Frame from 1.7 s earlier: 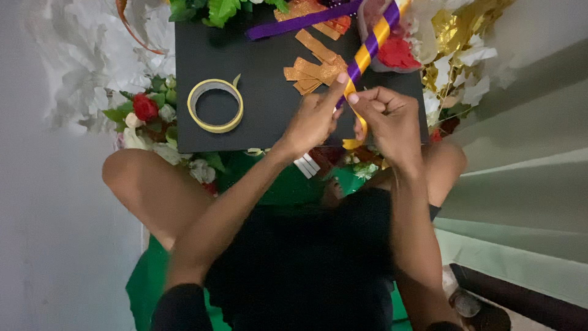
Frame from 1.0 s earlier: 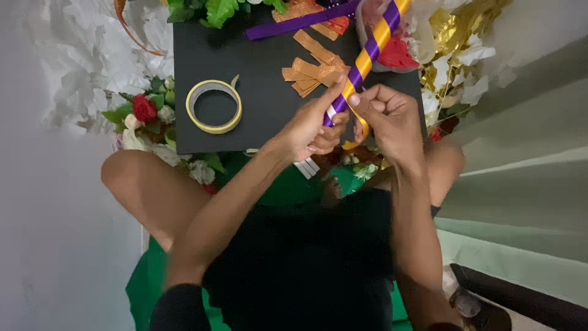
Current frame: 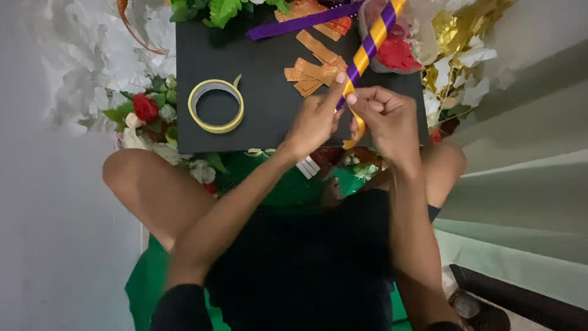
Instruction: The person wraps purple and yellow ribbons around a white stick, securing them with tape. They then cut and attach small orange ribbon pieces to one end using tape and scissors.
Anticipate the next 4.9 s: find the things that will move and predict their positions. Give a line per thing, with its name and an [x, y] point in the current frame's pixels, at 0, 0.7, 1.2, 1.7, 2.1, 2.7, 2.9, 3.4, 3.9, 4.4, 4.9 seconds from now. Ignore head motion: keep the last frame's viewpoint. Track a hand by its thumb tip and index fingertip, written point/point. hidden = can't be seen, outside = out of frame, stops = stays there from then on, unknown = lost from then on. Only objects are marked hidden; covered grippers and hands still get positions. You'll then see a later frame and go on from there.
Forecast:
purple and yellow ribbon-wrapped stick: [363, 57] [361, 60] [367, 69] [351, 79] [348, 82] [339, 68] [342, 71] [338, 72] [332, 78] [322, 84] [317, 93]
left hand: [340, 77]/[337, 120] [338, 69]/[338, 117] [342, 78]/[338, 127] [353, 109]/[345, 105] [349, 105]/[344, 111] [346, 84]/[343, 97] [355, 90]/[351, 100] [347, 89]/[349, 96] [349, 94]/[349, 97] [348, 93]/[348, 96] [347, 92]/[342, 101]
right hand: [347, 97]/[346, 100] [349, 98]/[348, 101] [354, 105]/[352, 105] [346, 118]/[345, 118] [346, 117]/[346, 122] [364, 117]/[356, 153] [362, 105]/[349, 107] [363, 104]/[363, 117] [359, 104]/[361, 119] [356, 103]/[360, 124] [349, 106]/[360, 131]

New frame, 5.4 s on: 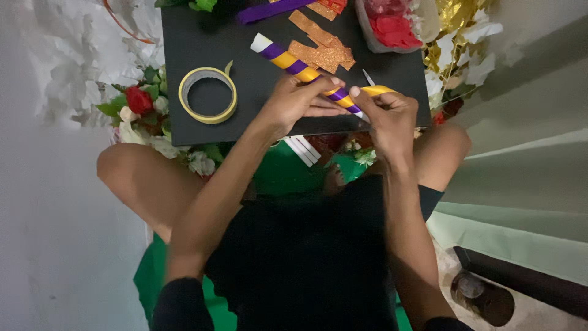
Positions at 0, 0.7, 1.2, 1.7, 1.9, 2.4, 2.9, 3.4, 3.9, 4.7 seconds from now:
left hand: [345, 81]/[340, 82] [338, 75]/[337, 78] [342, 66]/[334, 84] [338, 87]/[334, 91] [338, 87]/[332, 90] [341, 83]/[337, 91] [342, 84]/[338, 89] [341, 82]/[329, 82] [343, 72]/[338, 85] [344, 68]/[340, 85]
right hand: [351, 90]/[358, 107] [353, 83]/[369, 112] [353, 83]/[362, 98] [348, 86]/[355, 101] [347, 85]/[356, 103] [349, 85]/[358, 95] [349, 84]/[355, 93] [350, 85]/[356, 89] [355, 85]/[360, 89] [354, 81]/[359, 93]

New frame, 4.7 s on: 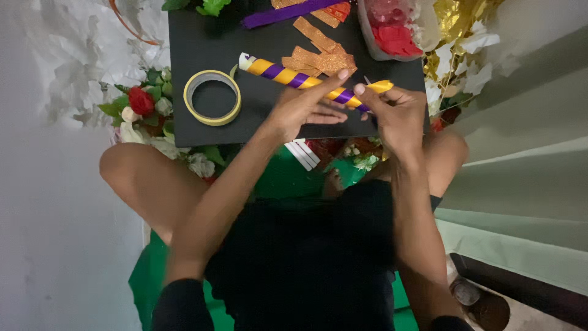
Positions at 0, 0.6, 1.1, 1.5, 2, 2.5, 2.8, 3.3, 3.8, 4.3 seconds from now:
purple and yellow ribbon-wrapped stick: [305, 83] [303, 84] [302, 83] [302, 82] [299, 83] [302, 84] [298, 82] [297, 82] [304, 69] [296, 95]
left hand: [348, 73]/[343, 89] [344, 95]/[338, 98] [342, 89]/[338, 90] [347, 74]/[343, 86] [342, 90]/[337, 91] [348, 81]/[341, 94] [344, 91]/[336, 94] [340, 97]/[341, 87] [348, 105]/[336, 115] [344, 114]/[332, 104]
right hand: [356, 86]/[361, 98] [351, 89]/[352, 95] [355, 91]/[359, 99] [356, 88]/[359, 95] [351, 89]/[353, 94] [352, 88]/[355, 91] [350, 88]/[352, 88] [353, 93]/[354, 86] [359, 88]/[358, 82] [346, 102]/[350, 92]

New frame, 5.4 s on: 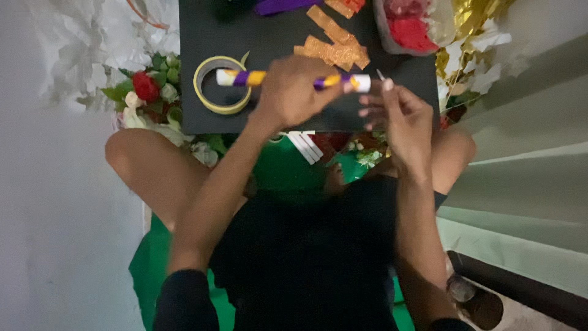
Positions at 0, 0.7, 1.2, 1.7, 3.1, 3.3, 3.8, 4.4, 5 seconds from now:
purple and yellow ribbon-wrapped stick: [293, 81] [285, 76] [285, 77] [290, 83] [299, 78] [302, 84] [307, 114] [255, 72] [272, 80]
small piece of tape: hidden [310, 133] [339, 114] [354, 89] hidden hidden hidden hidden hidden
left hand: [349, 85]/[329, 87] [342, 80]/[318, 83] [343, 83]/[316, 88] [345, 89]/[322, 98] [353, 85]/[347, 67] [360, 94]/[350, 70] [350, 81]/[342, 105] [250, 5]/[281, 23] [283, 22]/[312, 43]
right hand: [387, 84]/[370, 87] [314, 131]/[312, 142] [347, 113]/[345, 117] [356, 86]/[359, 92] [370, 74]/[364, 73] [374, 71]/[367, 68] [364, 62]/[354, 61] [334, 36]/[334, 42] [316, 39]/[322, 54]

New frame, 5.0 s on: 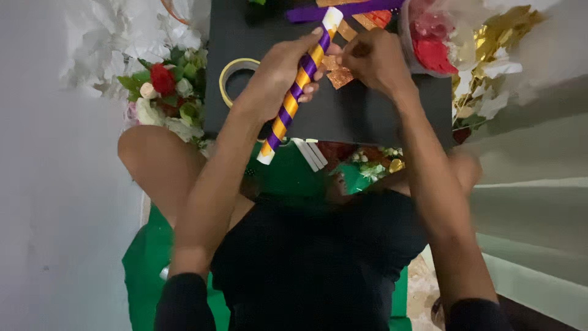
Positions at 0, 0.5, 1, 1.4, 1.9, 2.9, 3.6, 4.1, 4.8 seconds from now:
purple and yellow ribbon-wrapped stick: [300, 86] [307, 92] [308, 100] [319, 104] [320, 105] [317, 103] [299, 99] [300, 100] [301, 114]
orange glitter ribbon strip: hidden [357, 54] [389, 67] [368, 91] [368, 94] [367, 101] [353, 87] [353, 89] [357, 115]
small piece of tape: hidden hidden hidden hidden hidden hidden [311, 141] [308, 140] [367, 103]
left hand: [320, 32]/[343, 54] [332, 42]/[344, 66] [342, 56]/[350, 68] [354, 69]/[344, 99] [357, 71]/[341, 105] [365, 84]/[342, 109] [350, 82]/[321, 94] [355, 84]/[321, 94] [356, 105]/[325, 113]
right hand: [340, 50]/[344, 65] [364, 42]/[355, 43] [384, 66]/[388, 60] [365, 76]/[370, 77] [369, 78]/[371, 83] [365, 88]/[372, 71] [315, 144]/[312, 147] [314, 139]/[311, 143] [368, 104]/[371, 105]

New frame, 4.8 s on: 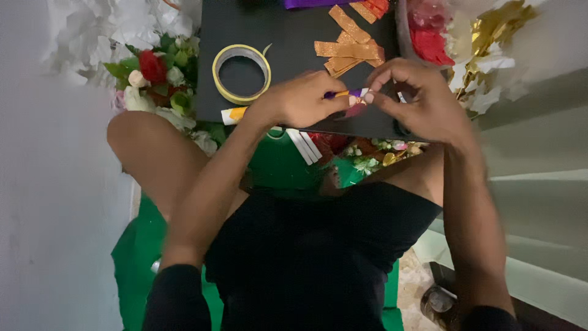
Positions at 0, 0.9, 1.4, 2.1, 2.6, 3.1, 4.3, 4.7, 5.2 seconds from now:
purple and yellow ribbon-wrapped stick: [298, 105] [301, 109] [303, 111] [311, 105] [325, 102] [330, 106] [337, 109] stops
orange glitter ribbon strip: [355, 107] [352, 114] [353, 118] [364, 100] [371, 86] [370, 83] [377, 82] stops
small piece of tape: [365, 94] [365, 102] [366, 106] hidden hidden hidden hidden hidden hidden
left hand: [353, 96]/[322, 104] [347, 106]/[335, 122] [355, 106]/[342, 127] [363, 89]/[340, 114] [363, 69]/[358, 90] [371, 64]/[359, 102] [373, 67]/[361, 104] [374, 60]/[364, 99] [374, 59]/[363, 104]
right hand: [366, 95]/[369, 95] [364, 105]/[367, 97] [367, 111]/[371, 84] [376, 100]/[373, 73] [368, 85]/[370, 91] [368, 83]/[370, 93] [378, 81]/[378, 87] [381, 78]/[381, 88] [378, 78]/[379, 92]

